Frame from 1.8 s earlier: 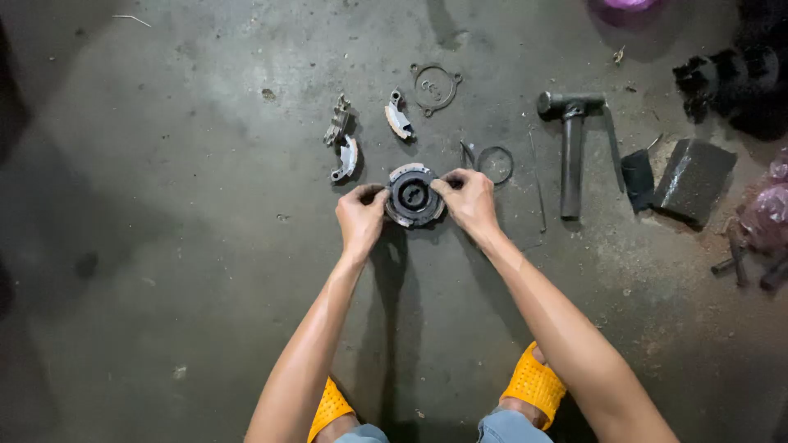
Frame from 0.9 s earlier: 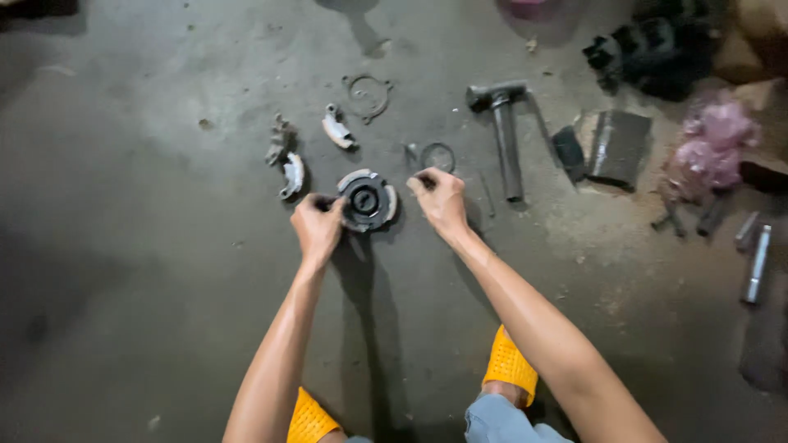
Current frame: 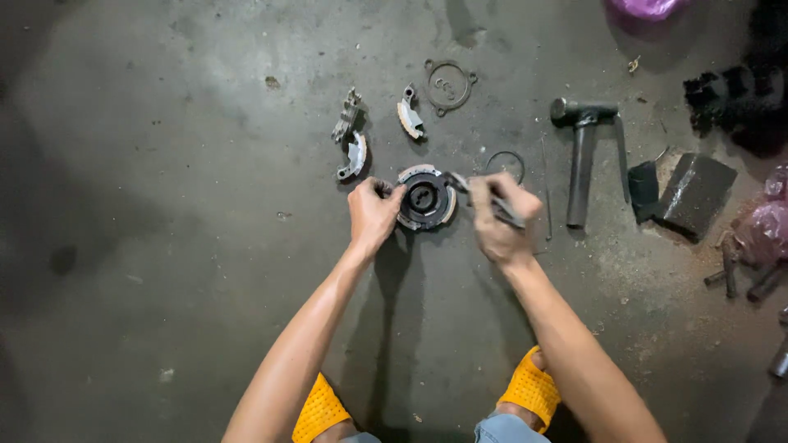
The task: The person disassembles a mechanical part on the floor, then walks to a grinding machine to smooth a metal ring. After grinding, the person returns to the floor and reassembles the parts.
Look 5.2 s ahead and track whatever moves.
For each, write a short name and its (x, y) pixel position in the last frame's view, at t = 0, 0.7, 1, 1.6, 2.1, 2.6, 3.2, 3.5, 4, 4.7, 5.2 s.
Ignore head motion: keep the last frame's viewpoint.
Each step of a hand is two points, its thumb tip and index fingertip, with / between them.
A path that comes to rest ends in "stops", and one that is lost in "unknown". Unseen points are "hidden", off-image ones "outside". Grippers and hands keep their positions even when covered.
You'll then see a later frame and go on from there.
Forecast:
metal pliers: (483, 199) (465, 210) (430, 193) (475, 226) (494, 196) (486, 264) stops
thin plain metal ring: (505, 169) (505, 169) (505, 169) (505, 169) (505, 169) (493, 175) (475, 185) (421, 203) (426, 220) (392, 248) hidden
left hand: (402, 190)/(391, 197) (410, 201)/(390, 203) (409, 203)/(389, 203) (410, 201)/(389, 200) (406, 201)/(385, 201) (403, 204)/(385, 205) (401, 203)/(384, 203) (391, 190)/(384, 201) (402, 214)/(405, 217) (393, 215)/(386, 199) (426, 232)/(407, 170)
right hand: (476, 174)/(472, 191) (445, 188)/(442, 205) (414, 180)/(415, 195) (451, 204)/(453, 221) (465, 202)/(491, 216) (508, 155)/(514, 147) (483, 174)/(486, 169) (447, 198)/(448, 193) (456, 241)/(450, 232) (457, 212)/(458, 205) (579, 221)/(583, 220)

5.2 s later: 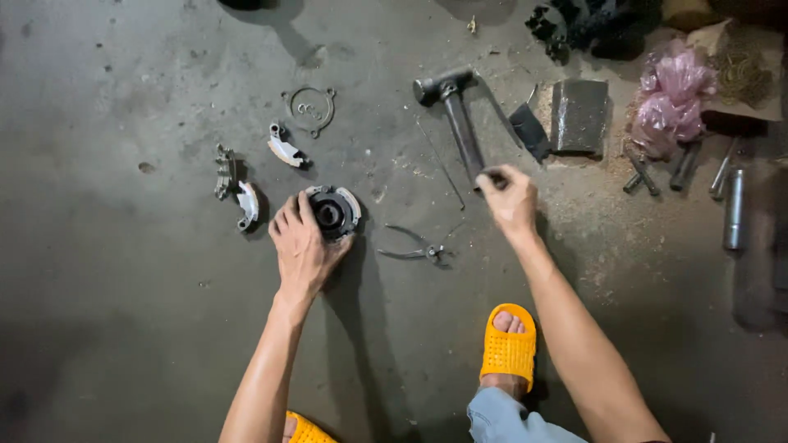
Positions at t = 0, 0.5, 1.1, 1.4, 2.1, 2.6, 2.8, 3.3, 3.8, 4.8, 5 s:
thin flat screwdriver: (497, 111) (484, 98) (440, 184) (377, 217) (378, 223) (406, 217) (389, 194) (396, 181) (400, 186) (385, 212) (385, 229)
left hand: (348, 242)/(302, 194) (323, 255)/(290, 219) (345, 248)/(300, 202) (346, 245)/(301, 203) (349, 246)/(303, 201) (318, 228)/(308, 229) (326, 230)/(322, 234) (320, 216)/(313, 226) (321, 216)/(311, 224) (328, 214)/(319, 231) (325, 214)/(310, 214)
right hand: (482, 178)/(486, 175) (487, 122)/(501, 95) (439, 186)/(427, 174) (385, 219)/(377, 216) (378, 228)/(373, 223) (407, 222)/(398, 215) (391, 198)/(382, 193) (383, 185)/(379, 187) (394, 195)/(380, 192) (379, 221)/(374, 216) (384, 235)/(379, 230)

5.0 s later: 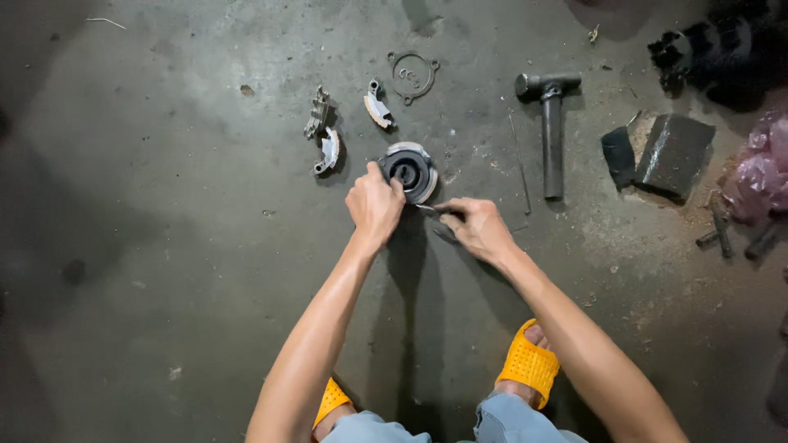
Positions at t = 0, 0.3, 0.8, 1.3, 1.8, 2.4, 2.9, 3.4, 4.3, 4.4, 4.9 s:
thin plain metal ring: (375, 231) (375, 231) (375, 231) (375, 231) (375, 231) (370, 238) (334, 251) hidden hidden hidden hidden
thin flat screwdriver: (451, 212) (472, 178) (464, 169) (514, 158) (504, 181) hidden hidden hidden hidden hidden hidden
three-eared metal ring plate: (412, 76) (412, 76) (412, 76) (412, 76) (412, 76) (407, 83) (430, 101) hidden hidden hidden hidden
dark three-eared metal ring plate: (406, 174) (406, 177) (405, 179) (399, 172) (327, 212) (338, 218) (310, 251) hidden hidden hidden hidden
left hand: (393, 182)/(378, 178) (393, 173)/(378, 167) (388, 176)/(377, 176) (402, 171)/(393, 171) (338, 220)/(332, 208) (356, 245)/(344, 211) (306, 255)/(286, 252) unknown
right hand: (445, 217)/(442, 212) (466, 184)/(462, 176) (451, 176)/(450, 173) (495, 157)/(494, 152) (474, 161)/(474, 155) (424, 76)/(433, 62) (450, 122)/(450, 106) unknown

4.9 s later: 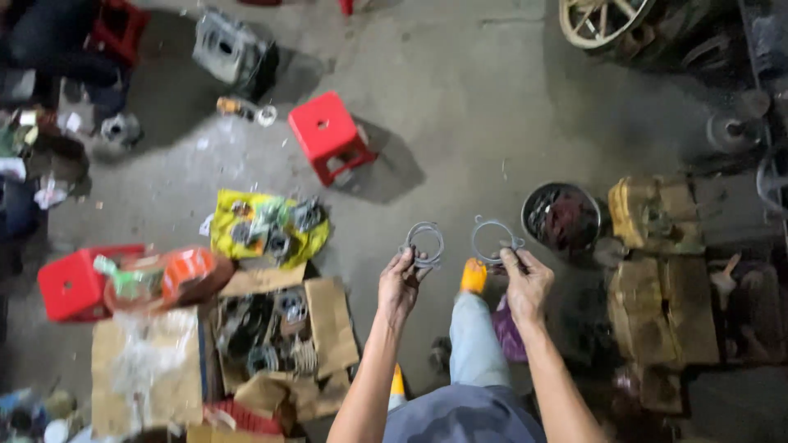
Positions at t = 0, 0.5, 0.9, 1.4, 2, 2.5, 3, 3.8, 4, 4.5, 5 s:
thin plain metal ring: (425, 241) (475, 7) outside outside outside outside outside outside outside outside outside
three-eared metal ring plate: (492, 241) outside outside outside outside outside outside hidden hidden hidden hidden
dark three-eared metal ring plate: (424, 247) (472, 17) outside outside outside outside outside outside outside outside outside
left hand: (410, 252)/(411, 254) (459, 11)/(457, 20) outside outside outside outside outside outside outside outside outside
right hand: (501, 255)/(502, 256) outside outside outside outside outside outside outside outside outside outside

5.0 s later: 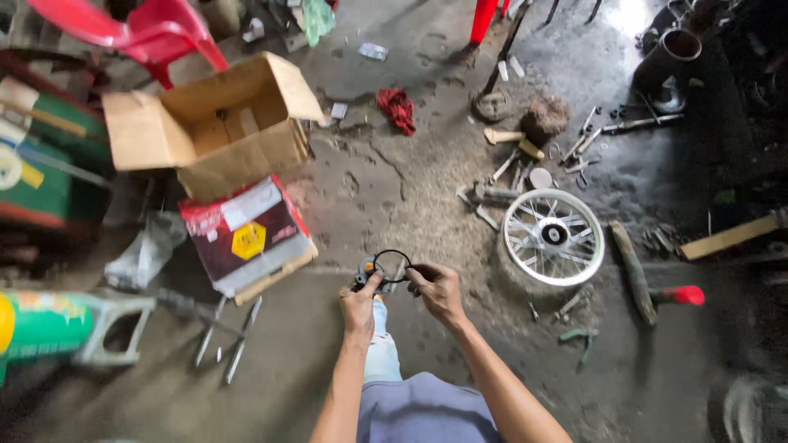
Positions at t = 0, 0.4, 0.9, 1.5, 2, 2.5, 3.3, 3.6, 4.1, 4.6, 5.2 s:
thin plain metal ring: (392, 266) (426, 112) outside outside outside outside outside outside outside outside outside
dark three-eared metal ring plate: (374, 276) (403, 118) outside outside outside outside outside outside outside outside outside
left hand: (382, 275)/(372, 271) (414, 119)/(408, 119) outside outside outside outside outside outside outside outside outside
right hand: (410, 271)/(409, 269) (439, 112)/(439, 114) outside outside outside outside outside outside outside outside outside

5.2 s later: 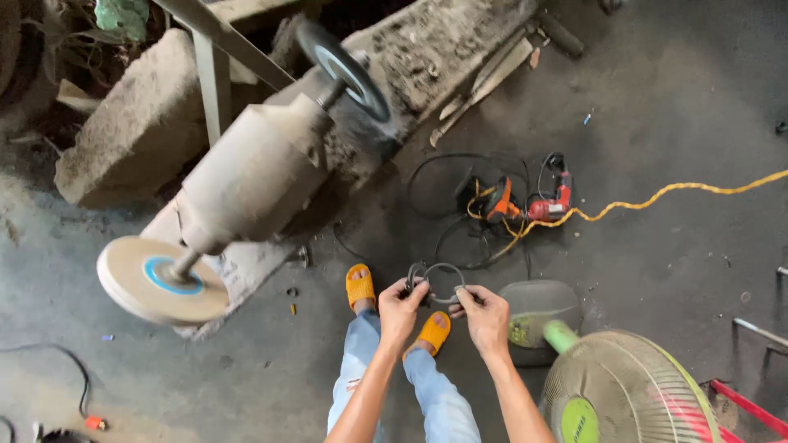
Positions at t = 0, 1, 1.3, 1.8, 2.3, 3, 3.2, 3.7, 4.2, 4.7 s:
thin plain metal ring: (445, 283) (442, 118) (425, 123) (429, 150) (421, 128) (438, 115) (421, 123) (425, 157) (422, 127) (425, 164)
dark three-eared metal ring plate: (419, 281) (435, 146) (427, 149) (418, 167) (425, 148) (436, 140) (424, 144) (417, 175) (425, 146) (413, 181)
left hand: (429, 285)/(425, 283) (429, 142)/(428, 146) (423, 147)/(421, 148) (417, 161)/(413, 162) (419, 147)/(419, 149) (428, 135)/(429, 138) (417, 144)/(417, 146) (414, 169)/(411, 172) (417, 145)/(415, 146) (411, 176)/(409, 176)
right hand: (460, 291)/(456, 291) (442, 122)/(442, 122) (432, 120)/(428, 121) (440, 150)/(443, 146) (424, 119)/(422, 115) (439, 126)/(436, 121) (425, 125)/(421, 121) (437, 152)/(439, 147) (430, 120)/(427, 116) (436, 155)/(439, 150)

